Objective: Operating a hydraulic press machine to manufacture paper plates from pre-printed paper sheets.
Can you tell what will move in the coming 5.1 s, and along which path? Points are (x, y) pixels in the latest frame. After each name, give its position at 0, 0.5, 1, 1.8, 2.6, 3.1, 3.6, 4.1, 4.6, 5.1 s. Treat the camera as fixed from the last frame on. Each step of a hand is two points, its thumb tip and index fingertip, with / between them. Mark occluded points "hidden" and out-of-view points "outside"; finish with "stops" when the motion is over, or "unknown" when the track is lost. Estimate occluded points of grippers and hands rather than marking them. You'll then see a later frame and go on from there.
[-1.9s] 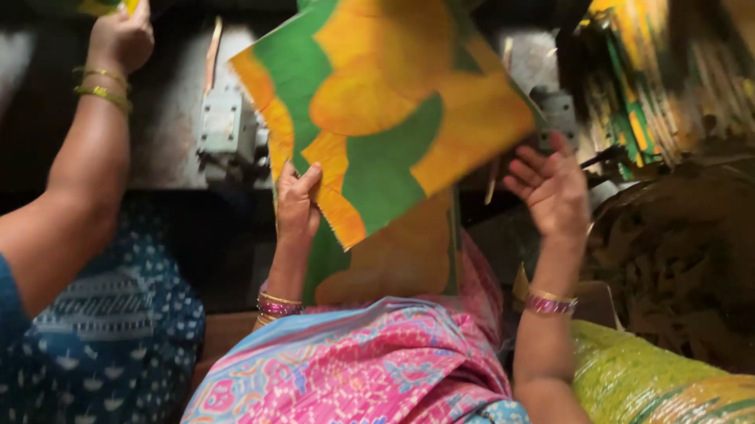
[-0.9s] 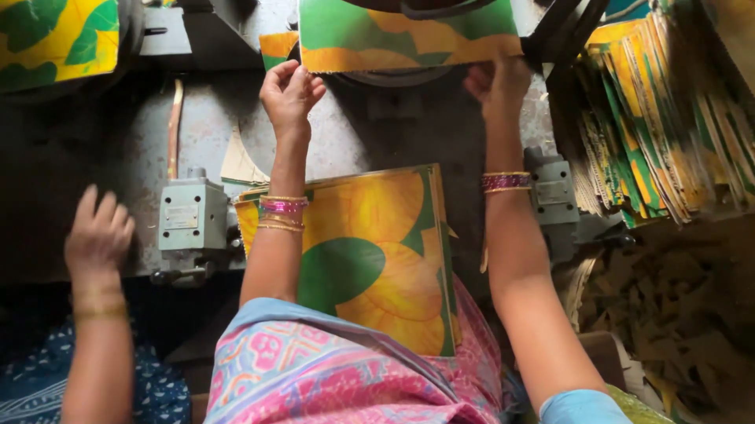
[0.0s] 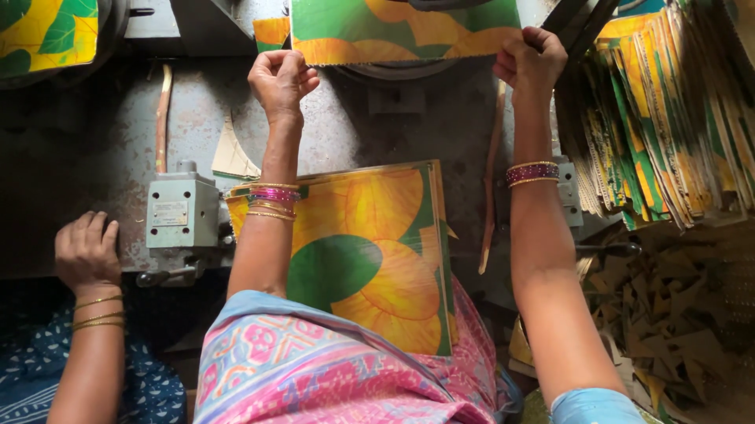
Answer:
yellow-green printed sheet / paper plate: (405, 19) (407, 20) (408, 2) (440, 46) stops
black-handled press lever: (619, 247) (619, 247) (619, 247) hidden (586, 231) (585, 238) stops
left hand: (296, 50)/(293, 55) (298, 49)/(295, 53) (294, 43)/(291, 52) (319, 151)/(309, 142) (210, 204)/(203, 232) (210, 200)/(203, 229) (208, 198)/(203, 228) (205, 196)/(199, 228) stops
right hand: (510, 38)/(522, 29) (511, 41)/(521, 32) (517, 43)/(524, 37) (559, 97)/(575, 85) (614, 221)/(593, 236) (614, 228)/(596, 245) (620, 227)/(601, 243) stops

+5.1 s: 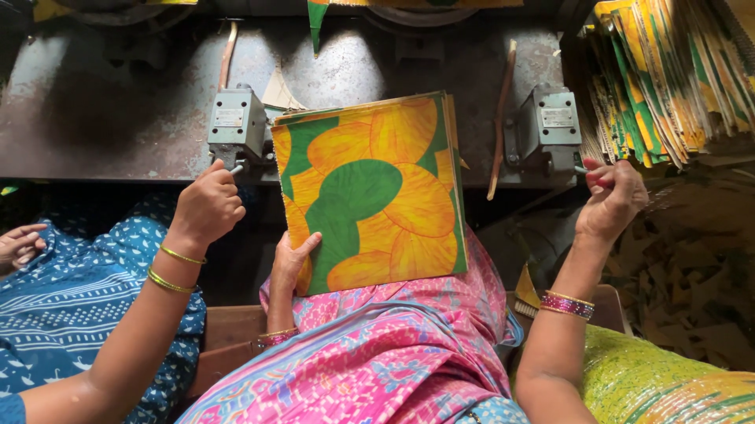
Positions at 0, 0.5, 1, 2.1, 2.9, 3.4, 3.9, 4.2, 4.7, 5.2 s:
black-handled press lever: (589, 172) (591, 175) (598, 173) (623, 159) (623, 159) (623, 159) (623, 159) (623, 159) (629, 109) (612, 90)
green-yellow paper offcut: hidden hidden hidden outside (337, 1) (368, 133) hidden hidden hidden hidden
yellow paper offcut: hidden hidden hidden (503, 0) (503, 12) (436, 172) outside hidden hidden hidden
left hand: (211, 165)/(208, 196) (233, 166)/(226, 190) (299, 219)/(287, 204) (296, 235)/(281, 229) (327, 21)/(332, 35) (338, 150)/(342, 164) (246, 121)/(244, 121) (263, 103)/(267, 101) (262, 146)/(266, 145) (253, 139)/(265, 137)
right hand: (625, 163)/(607, 181) (623, 170)/(607, 185) (629, 173)/(610, 190) (624, 114)/(611, 124) outside/(505, 6) (460, 163)/(458, 153) outside (665, 135)/(694, 128) (605, 84)/(603, 94) (594, 81)/(594, 99)

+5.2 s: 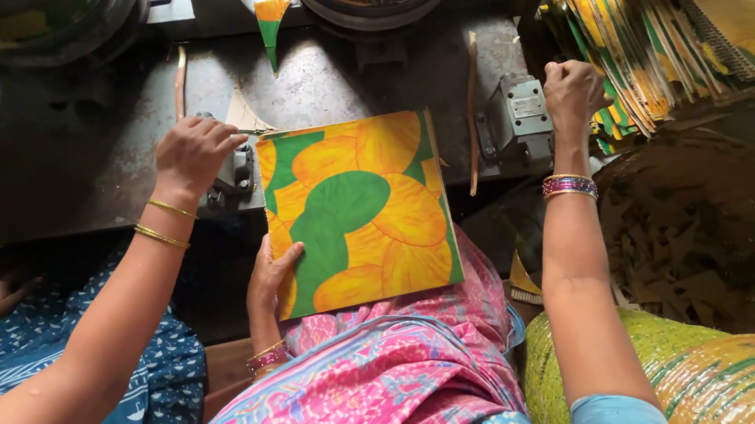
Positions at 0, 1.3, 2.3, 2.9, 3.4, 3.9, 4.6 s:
yellow-green printed sheet / paper plate: hidden (326, 4) outside (384, 211) (387, 184) outside outside
black-handled press lever: (562, 68) (535, 79) (552, 46) hidden hidden hidden hidden
left hand: (225, 138)/(237, 136) (393, 20)/(377, 3) (394, 21)/(395, 16) (307, 210)/(280, 195) (298, 204)/(288, 196) outside (411, 251)/(407, 228)
right hand: (552, 65)/(554, 83) (510, 77)/(518, 88) (531, 51)/(543, 59) (553, 70)/(567, 73) (511, 191)/(530, 180) (448, 238)/(447, 234) (439, 237)/(437, 234)

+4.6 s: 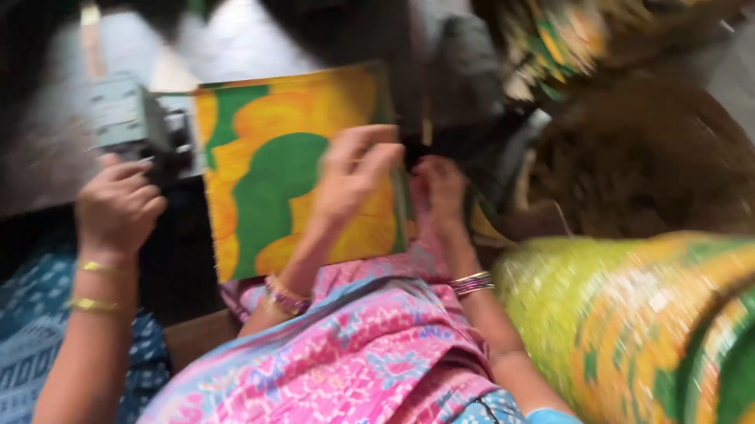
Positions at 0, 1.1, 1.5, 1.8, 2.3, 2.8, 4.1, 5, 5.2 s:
yellow-green printed sheet: (297, 171) (297, 171) (297, 171) (297, 171) (297, 171) (297, 171) (262, 133) outside outside
brown wooden stick: (421, 71) (347, 9) outside outside outside hidden (298, 12) stops
left hand: (390, 156)/(385, 136) (205, 202)/(190, 187) (123, 187)/(136, 183) (131, 177)/(118, 162) (131, 173)/(133, 164) (80, 151)/(108, 156) (173, 183)/(162, 180) (163, 149)/(162, 141) (253, 206)/(255, 194)
right hand: (417, 163)/(414, 162) (354, 68)/(352, 66) outside outside outside outside (337, 150)/(352, 134) (350, 78)/(355, 74) (309, 28)/(309, 21)

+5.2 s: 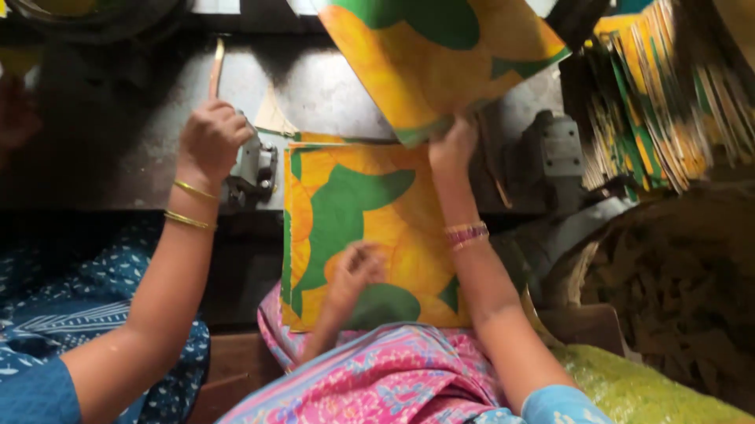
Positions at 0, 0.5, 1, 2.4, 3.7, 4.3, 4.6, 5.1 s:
yellow-green printed sheet: (442, 35) (436, 5) outside outside outside outside outside outside
black-handled press lever: (627, 164) (627, 164) (627, 164) (627, 164) (627, 164) (620, 147) (611, 145) (610, 163)
left hand: (373, 259)/(372, 244) (348, 115)/(329, 102) (324, 26)/(320, 27) outside/(316, 4) outside/(303, 8) (357, 83)/(355, 83) outside/(325, 18) (339, 3)/(344, 13)
right hand: (463, 103)/(459, 95) (534, 64)/(554, 57) outside (530, 4)/(534, 2) outside (661, 133)/(629, 134) (643, 135)/(615, 139) (642, 163)/(620, 164)

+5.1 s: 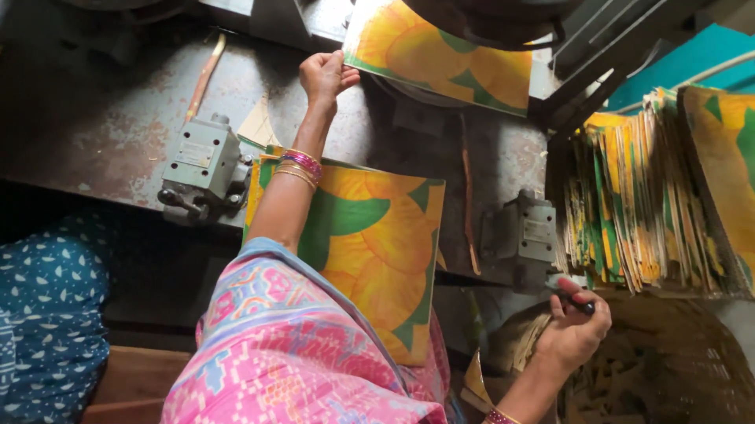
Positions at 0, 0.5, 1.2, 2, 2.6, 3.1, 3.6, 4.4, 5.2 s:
yellow-green printed sheet: (439, 53) (443, 68) (443, 68) (443, 68) (443, 68) (443, 68) (443, 68) (443, 68) hidden
black-handled press lever: (576, 303) (569, 302) (585, 334) (596, 336) (592, 332) (586, 325) (586, 328) hidden hidden
curved green-yellow paper offcut: hidden hidden hidden hidden hidden hidden hidden (389, 83) (370, 171)
curved green-yellow paper offcut: hidden hidden hidden hidden hidden hidden hidden (546, 144) (512, 203)
left hand: (339, 50)/(343, 60) (335, 116)/(344, 125) (393, 384)/(389, 382) (398, 381)/(392, 378) (395, 378)/(391, 375) (393, 375)/(389, 374) (391, 376)/(387, 376) (373, 227)/(380, 221) (343, 163)/(343, 179)
right hand: (606, 308)/(585, 301) (598, 310)/(580, 304) (580, 330)/(596, 328) (623, 340)/(604, 334) (622, 337)/(603, 331) (616, 326)/(600, 322) (615, 329)/(599, 324) (588, 265)/(590, 256) (520, 215)/(519, 216)

